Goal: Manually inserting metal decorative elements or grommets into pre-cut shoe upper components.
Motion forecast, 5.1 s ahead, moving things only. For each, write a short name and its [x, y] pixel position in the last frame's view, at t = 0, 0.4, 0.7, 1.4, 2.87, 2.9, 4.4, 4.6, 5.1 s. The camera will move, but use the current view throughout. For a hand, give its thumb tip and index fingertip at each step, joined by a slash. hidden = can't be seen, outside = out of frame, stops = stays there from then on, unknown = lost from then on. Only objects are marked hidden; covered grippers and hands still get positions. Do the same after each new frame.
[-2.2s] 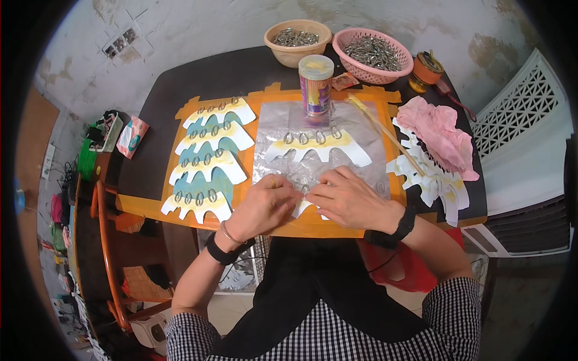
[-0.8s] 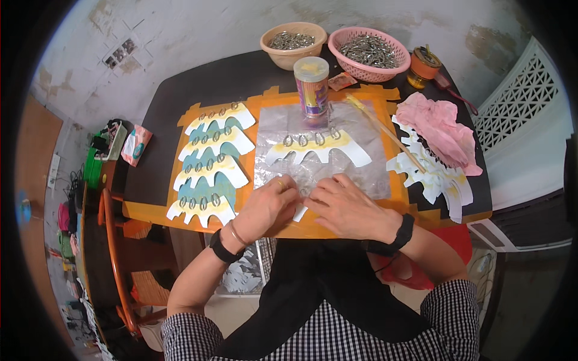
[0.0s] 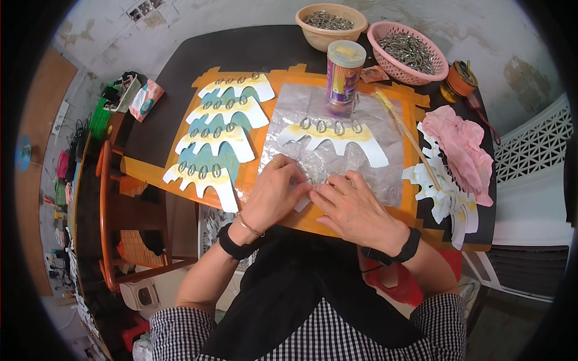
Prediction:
left hand: [305, 186]/[298, 182] [303, 186]/[298, 181] [303, 188]/[300, 182] [304, 190]/[295, 185] [304, 185]/[301, 182] [304, 185]/[301, 182] [300, 190]/[305, 183] [297, 194]/[304, 189] [298, 199]/[302, 192]
right hand: [322, 220]/[317, 196] [323, 220]/[316, 196] [321, 219]/[317, 196] [322, 220]/[315, 191] [323, 220]/[314, 192] [323, 220]/[314, 192] [326, 203]/[317, 189] [322, 198]/[321, 193] [322, 196]/[324, 194]

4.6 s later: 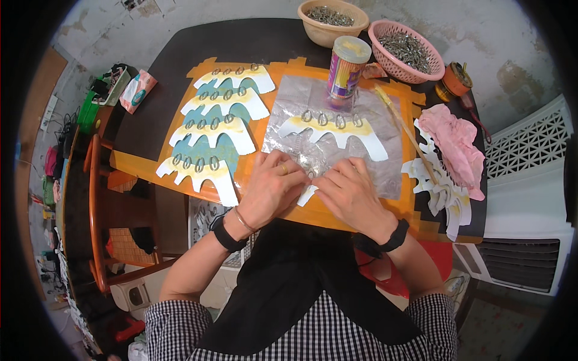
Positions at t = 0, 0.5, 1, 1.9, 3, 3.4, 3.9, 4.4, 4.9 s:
left hand: [297, 188]/[305, 182] [298, 192]/[303, 186] [300, 188]/[303, 182] [303, 189]/[305, 181] [298, 194]/[304, 184] [294, 200]/[301, 191] [293, 204]/[300, 194] [294, 214]/[301, 198] [302, 229]/[303, 203]
right hand: [323, 191]/[322, 186] [322, 190]/[324, 187] [321, 190]/[324, 188] [320, 189]/[321, 186] [322, 197]/[321, 194] [319, 206]/[317, 201] [320, 210]/[318, 203] [324, 214]/[317, 197] [323, 214]/[318, 198]

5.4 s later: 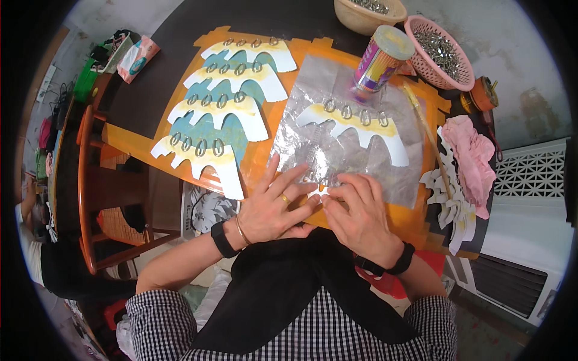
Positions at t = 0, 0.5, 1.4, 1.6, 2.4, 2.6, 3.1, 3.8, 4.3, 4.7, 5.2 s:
white shoe upper piece with metal rings: [320, 193] [325, 193] [335, 186] [338, 189] [331, 177] [333, 179] [323, 181] stops
left hand: [312, 230]/[314, 200] [315, 228]/[317, 197] [339, 192]/[311, 126] [340, 194]/[329, 150] [328, 160]/[331, 153] [331, 166]/[333, 157] [319, 155]/[321, 152] [327, 171]/[321, 160] [334, 187]/[326, 157] [332, 195]/[316, 154] [327, 194]/[313, 141]
right hand: [332, 211]/[330, 199] [336, 203]/[337, 186] [334, 192]/[350, 176] [338, 199]/[355, 181] [332, 181]/[342, 155] [326, 184]/[335, 157] [323, 191]/[334, 165] [342, 179]/[340, 178] [336, 178]/[340, 183] [336, 175]/[337, 177] [359, 159]/[342, 172]

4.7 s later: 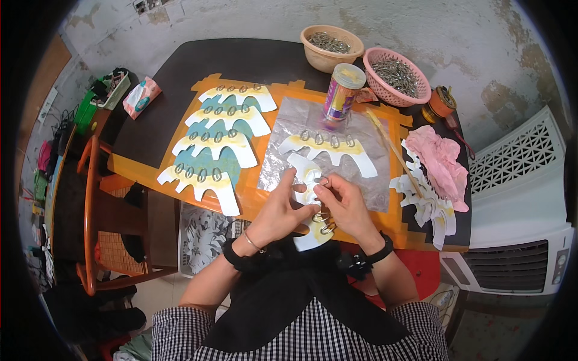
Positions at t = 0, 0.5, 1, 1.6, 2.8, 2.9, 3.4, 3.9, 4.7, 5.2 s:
left hand: [314, 209]/[297, 177] [309, 208]/[294, 166] [299, 188]/[295, 169] [308, 208]/[287, 168] [310, 204]/[281, 160] [309, 202]/[279, 161] [310, 199]/[269, 159] [309, 201]/[264, 163] [311, 200]/[311, 153] [313, 201]/[316, 191]
right hand: [314, 190]/[316, 192] [332, 175]/[319, 188] [322, 195]/[319, 197] [318, 193]/[321, 193] [317, 190]/[319, 188] [317, 190]/[320, 184] [319, 193]/[320, 187] [313, 194]/[318, 191] [318, 194]/[320, 189] [321, 200]/[325, 195]

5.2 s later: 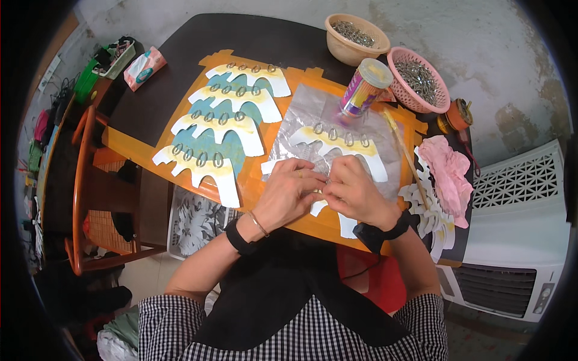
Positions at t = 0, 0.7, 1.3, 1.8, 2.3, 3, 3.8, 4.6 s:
right hand: [327, 199]/[332, 194] [329, 192]/[329, 185] [339, 199]/[336, 194] [336, 192]/[335, 189] [339, 197]/[339, 194] [341, 201]/[336, 194] [333, 209]/[327, 197] [334, 209]/[331, 203]

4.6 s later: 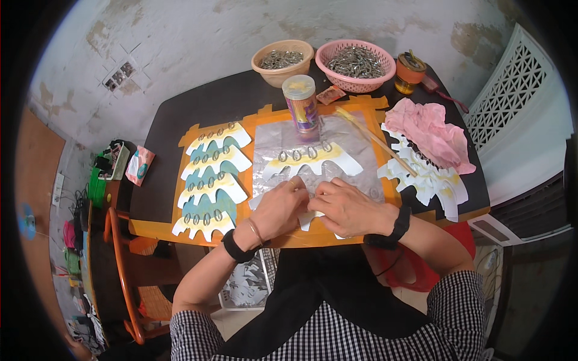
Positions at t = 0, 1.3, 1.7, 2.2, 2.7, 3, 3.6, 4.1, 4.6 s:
left hand: [301, 211]/[303, 204] [300, 209]/[302, 207] [298, 220]/[303, 213] [297, 214]/[293, 207] [300, 211]/[293, 211] [302, 211]/[296, 212] [300, 211]/[292, 215] [299, 214]/[290, 210] [300, 218]/[296, 212]
right hand: [326, 217]/[319, 213] [328, 224]/[312, 213] [327, 226]/[314, 214] stops

